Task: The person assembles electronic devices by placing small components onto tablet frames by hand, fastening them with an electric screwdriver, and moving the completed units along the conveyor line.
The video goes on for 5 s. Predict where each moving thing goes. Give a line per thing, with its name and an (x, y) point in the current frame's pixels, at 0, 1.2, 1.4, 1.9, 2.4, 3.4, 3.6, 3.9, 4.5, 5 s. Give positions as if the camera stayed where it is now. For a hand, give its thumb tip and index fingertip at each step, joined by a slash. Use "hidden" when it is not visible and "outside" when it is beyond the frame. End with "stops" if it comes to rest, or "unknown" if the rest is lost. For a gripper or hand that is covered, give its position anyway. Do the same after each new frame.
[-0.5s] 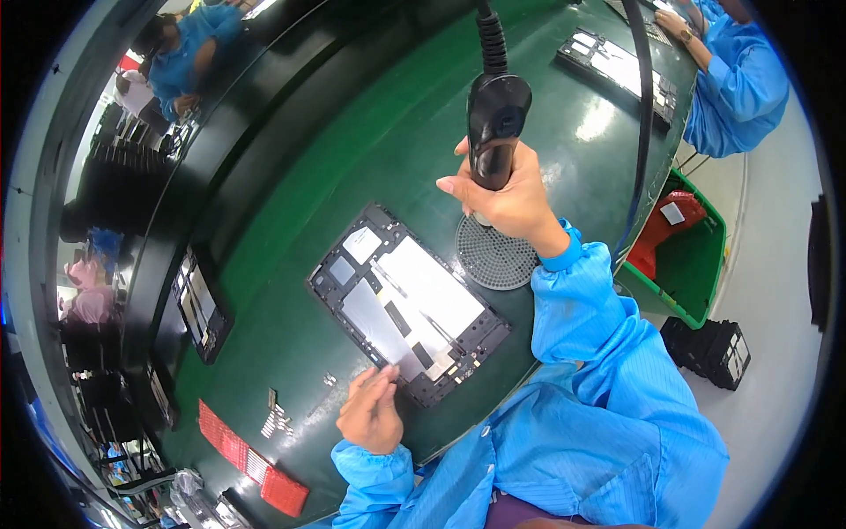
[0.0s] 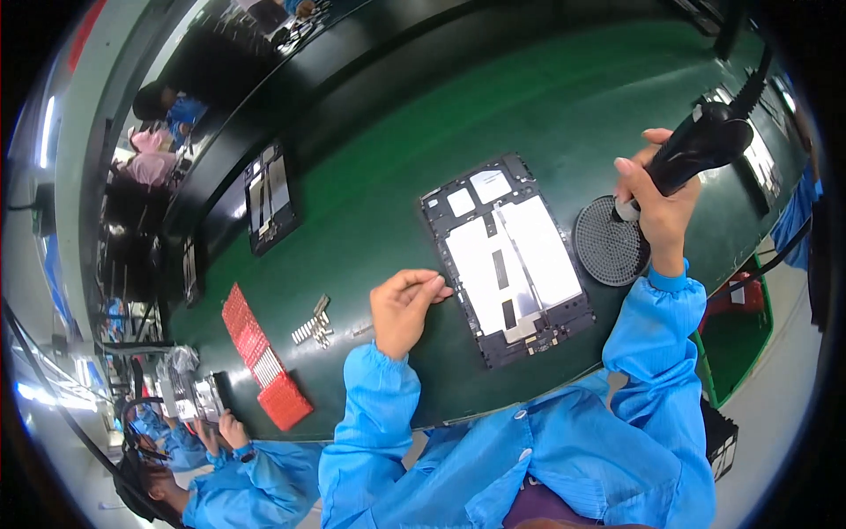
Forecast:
black electric screwdriver: (687, 152) (431, 142) (429, 144) (434, 168) (599, 108) (673, 140) (675, 139) (669, 137) (455, 144) (458, 151)
left hand: (437, 279)/(436, 274) (467, 278)/(457, 261) (468, 278)/(459, 260) (469, 280)/(460, 262) (467, 279)/(459, 263) (525, 359)/(528, 340) (523, 358)/(526, 340) (541, 346)/(544, 326) (542, 351)/(551, 326) (544, 351)/(552, 326)
right hand: (622, 162)/(641, 132) (384, 212)/(390, 169) (383, 212)/(389, 171) (387, 231)/(390, 196) (510, 150)/(529, 80) (611, 154)/(632, 130) (609, 154)/(630, 129) (580, 152)/(606, 110) (401, 215)/(409, 176) (403, 218)/(413, 181)

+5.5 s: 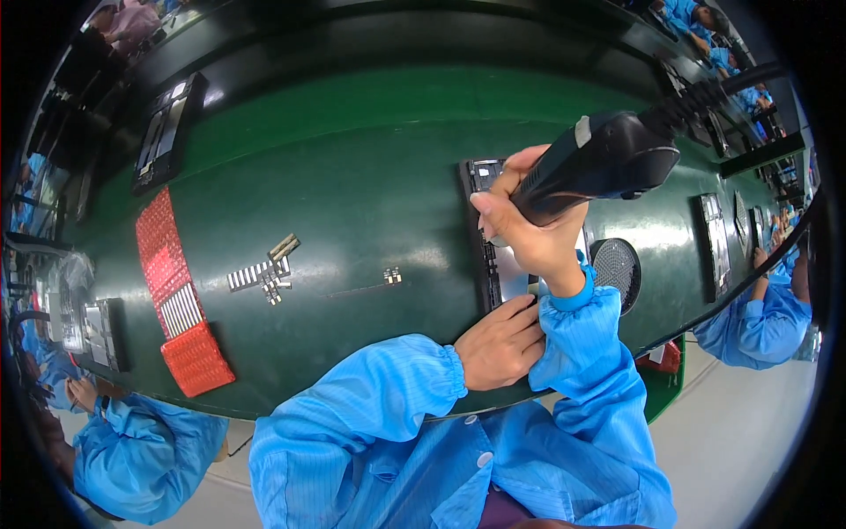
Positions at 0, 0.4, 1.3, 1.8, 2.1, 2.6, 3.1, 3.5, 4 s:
black electric screwdriver: (588, 169) (589, 161) (591, 138) (590, 147) (655, 208) (603, 218) (590, 218) (600, 216) (635, 201)
black tablet frame with silver panels: (521, 262) (521, 262) (521, 262) (521, 262) (496, 196) (392, 61) (359, 68) stops
left hand: (530, 358)/(542, 340) (530, 357)/(543, 339) (528, 360)/(541, 341) (524, 358)/(537, 340) (510, 294)/(521, 272) (403, 133)/(389, 109) (410, 310)/(411, 298) (371, 282)/(360, 265) (418, 289)/(412, 276)
right hand: (476, 198)/(505, 160) (486, 188)/(512, 153) (492, 163)/(518, 130) (487, 171)/(516, 133) (572, 200)/(605, 171) (548, 226)/(571, 200) (540, 229)/(563, 219) (543, 230)/(571, 191) (587, 283)/(655, 255)

